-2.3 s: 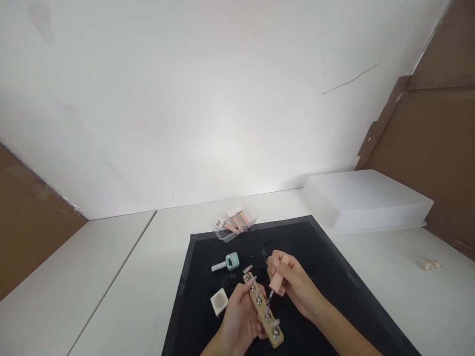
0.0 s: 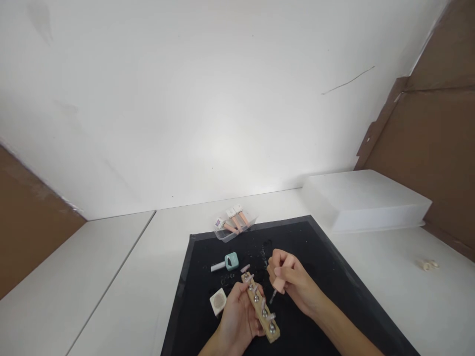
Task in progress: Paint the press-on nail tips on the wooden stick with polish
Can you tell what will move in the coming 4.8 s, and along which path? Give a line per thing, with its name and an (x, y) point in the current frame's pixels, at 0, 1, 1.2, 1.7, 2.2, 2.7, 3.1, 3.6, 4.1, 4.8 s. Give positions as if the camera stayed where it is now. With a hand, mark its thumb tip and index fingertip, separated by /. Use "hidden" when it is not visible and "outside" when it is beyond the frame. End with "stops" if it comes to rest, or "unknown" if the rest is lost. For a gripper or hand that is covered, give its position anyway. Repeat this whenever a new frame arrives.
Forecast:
wooden stick with press-on nail tips: (260, 307) (262, 308) (263, 308) (263, 310) (263, 310) (264, 312) (265, 314) (271, 317) (271, 317) (272, 321)
pink-handled nail polish brush: (280, 282) (275, 278) (275, 287) (276, 282) (275, 289) (277, 273) (275, 259) (279, 260) (280, 277) (281, 282)
left hand: (250, 280)/(262, 293) (251, 281)/(263, 295) (251, 281)/(264, 294) (252, 282)/(265, 295) (252, 281)/(265, 295) (253, 282)/(267, 292) (254, 284)/(268, 296) (259, 291)/(272, 303) (260, 290)/(271, 300) (261, 294)/(273, 304)
right hand: (270, 270)/(281, 275) (266, 269)/(276, 273) (266, 280)/(275, 281) (267, 275)/(277, 278) (265, 282)/(274, 283) (270, 264)/(278, 269) (278, 245)/(271, 256) (276, 251)/(274, 260) (271, 259)/(278, 279) (267, 267)/(276, 286)

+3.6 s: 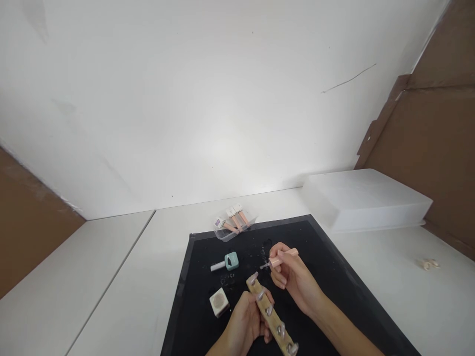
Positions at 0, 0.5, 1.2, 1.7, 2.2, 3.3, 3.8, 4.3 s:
pink-handled nail polish brush: (279, 259) (281, 276) (281, 281) (282, 281) (278, 285) (274, 288) (274, 284) (273, 279)
right hand: (276, 250)/(274, 259) (271, 258)/(278, 278) (267, 266)/(276, 286) (267, 267)/(277, 286) (263, 270)/(272, 289) (260, 272)/(273, 294) (262, 270)/(270, 288) (262, 263)/(269, 279)

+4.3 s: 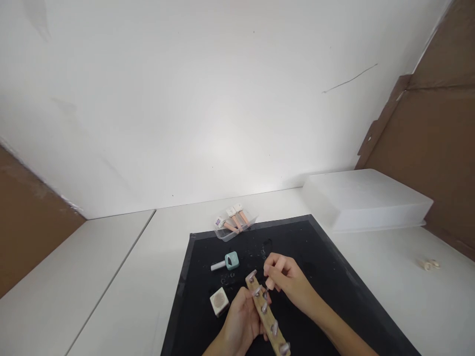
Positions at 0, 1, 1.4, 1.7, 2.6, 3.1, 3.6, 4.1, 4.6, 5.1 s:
pink-handled nail polish brush: (272, 280) (269, 285) (269, 286) (272, 282) (273, 286) (272, 286) (274, 284) (267, 288) stops
right hand: (262, 264)/(268, 279) (262, 276)/(266, 283) (262, 277)/(266, 284) (262, 269)/(268, 279) (257, 267)/(269, 283) (256, 269)/(271, 284) (261, 266)/(270, 279) (260, 278)/(265, 284) (262, 278)/(266, 284) (265, 282)/(267, 285)

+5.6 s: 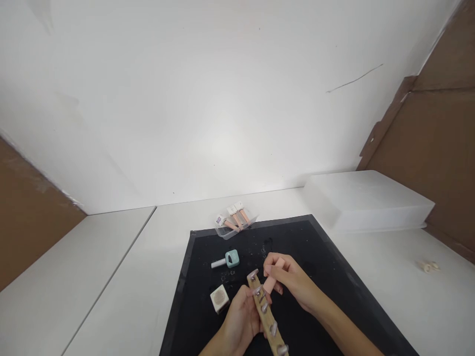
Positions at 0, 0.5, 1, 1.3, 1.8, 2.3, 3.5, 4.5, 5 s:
pink-handled nail polish brush: (271, 282) (274, 286) (277, 289) (276, 292) (273, 291) (275, 289) (275, 283) stops
left hand: (256, 287)/(269, 302) (259, 291)/(272, 306) (262, 292)/(270, 305) (261, 291)/(266, 305) (261, 290)/(267, 303) (259, 289)/(268, 301) (254, 284)/(263, 295) stops
right hand: (263, 265)/(269, 277) (264, 268)/(271, 284) (263, 273)/(275, 301) (264, 278)/(271, 303) (261, 277)/(269, 297) (263, 271)/(270, 287) (265, 271)/(273, 290) (266, 266)/(273, 280) (265, 266)/(270, 279)

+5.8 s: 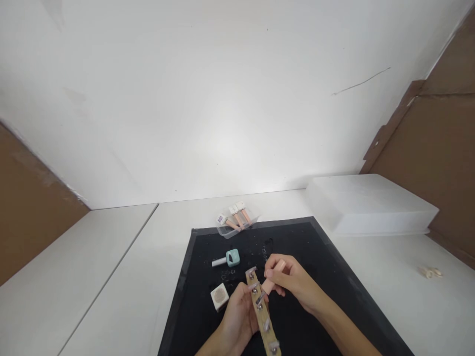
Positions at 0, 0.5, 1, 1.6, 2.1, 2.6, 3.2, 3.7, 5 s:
wooden stick with press-on nail tips: (262, 312) (258, 303) (258, 302) (257, 301) (258, 302) (258, 303) (258, 305) (259, 304) (261, 308)
pink-handled nail polish brush: (270, 283) (266, 280) (265, 281) (265, 283) (265, 284) (266, 285) (271, 271) (277, 279) (274, 283)
left hand: (254, 283)/(265, 297) (248, 276)/(257, 286) (247, 277)/(254, 286) (245, 277)/(255, 284) (247, 278)/(256, 283) (247, 277)/(256, 286) (247, 279)/(259, 289) (249, 281)/(259, 288) (253, 284)/(262, 295)
right hand: (263, 270)/(269, 278) (263, 274)/(262, 278) (262, 280)/(262, 283) (262, 285)/(261, 287) (263, 289)/(262, 290) (265, 295)/(265, 295) (271, 274)/(263, 272) (272, 277)/(269, 282) (268, 278)/(277, 295)

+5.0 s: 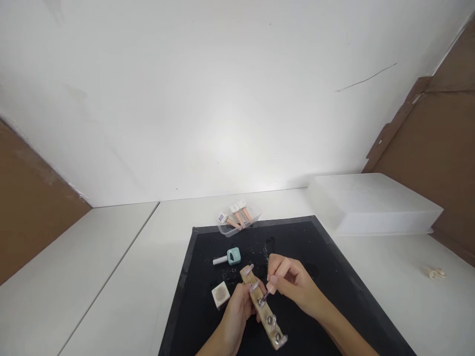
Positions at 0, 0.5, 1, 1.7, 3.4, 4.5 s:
pink-handled nail polish brush: (275, 282) (274, 285) (273, 286) (275, 281) (278, 271) (272, 277)
right hand: (269, 277)/(279, 294) (269, 281)/(277, 296) (270, 281)/(276, 296) (269, 273)/(276, 294) (271, 265)/(277, 282) (274, 267)/(267, 276)

